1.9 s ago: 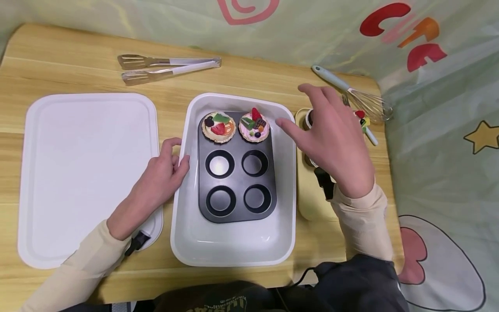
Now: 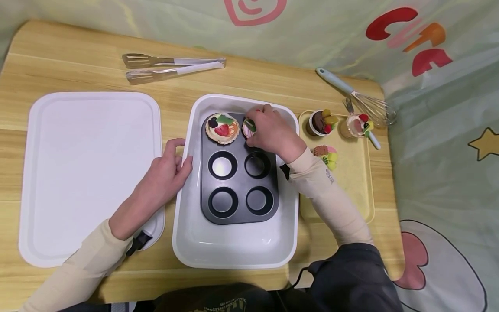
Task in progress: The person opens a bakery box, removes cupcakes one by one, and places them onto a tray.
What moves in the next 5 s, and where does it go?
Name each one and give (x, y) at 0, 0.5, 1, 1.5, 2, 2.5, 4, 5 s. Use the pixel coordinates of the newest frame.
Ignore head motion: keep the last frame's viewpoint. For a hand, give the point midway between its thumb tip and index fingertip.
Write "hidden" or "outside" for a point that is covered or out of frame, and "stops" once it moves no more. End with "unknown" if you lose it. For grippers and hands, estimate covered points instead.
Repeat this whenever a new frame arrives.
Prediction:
pink frosted cupcake with fruit: (253, 127) (253, 127) (255, 128) (260, 121) (283, 122) (323, 122) (363, 155) (359, 156)
right hand: (251, 129) (250, 130) (251, 129) (255, 125) (281, 122) (318, 122) (359, 157) (355, 156)

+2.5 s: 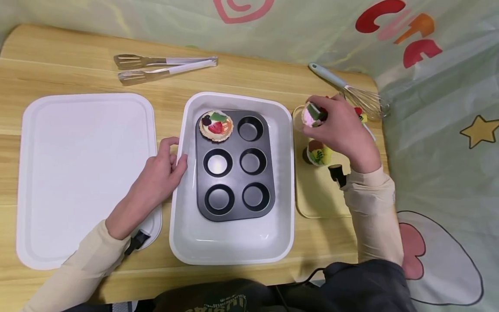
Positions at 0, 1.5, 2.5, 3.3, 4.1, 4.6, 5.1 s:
pink frosted cupcake with fruit: (314, 115) (356, 148) (353, 149) (356, 149) (354, 153) stops
right hand: (310, 117) (354, 150) (349, 150) (360, 136) (352, 100) (317, 68) (258, 73)

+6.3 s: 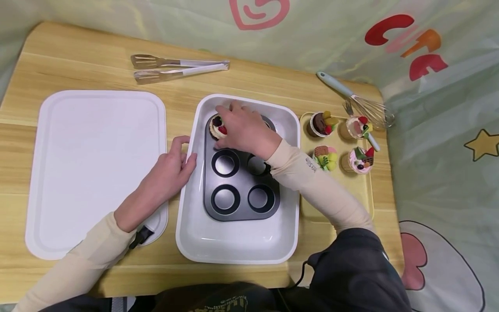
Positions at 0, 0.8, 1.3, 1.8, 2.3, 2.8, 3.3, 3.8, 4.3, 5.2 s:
cream cupcake with strawberry, blackberry and leaf: (221, 127) (221, 128) (222, 126) (224, 125) (225, 123) (227, 120) (236, 118) (241, 119) (246, 120) (246, 127)
right hand: (219, 127) (222, 131) (223, 129) (222, 127) (223, 124) (227, 122) (236, 121) (240, 122) (244, 123) (244, 129)

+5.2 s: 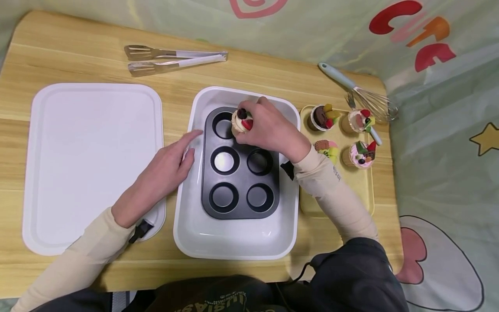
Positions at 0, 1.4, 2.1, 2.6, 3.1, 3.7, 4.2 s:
cream cupcake with strawberry, blackberry and leaf: (244, 121) (302, 131) (355, 157) (369, 172) (375, 180) (351, 184) (329, 186)
left hand: (200, 139) (197, 157) (198, 156) (198, 144) (194, 141) stops
right hand: (243, 124) (300, 130) (351, 154) (368, 169) (374, 177) (350, 182) (331, 184)

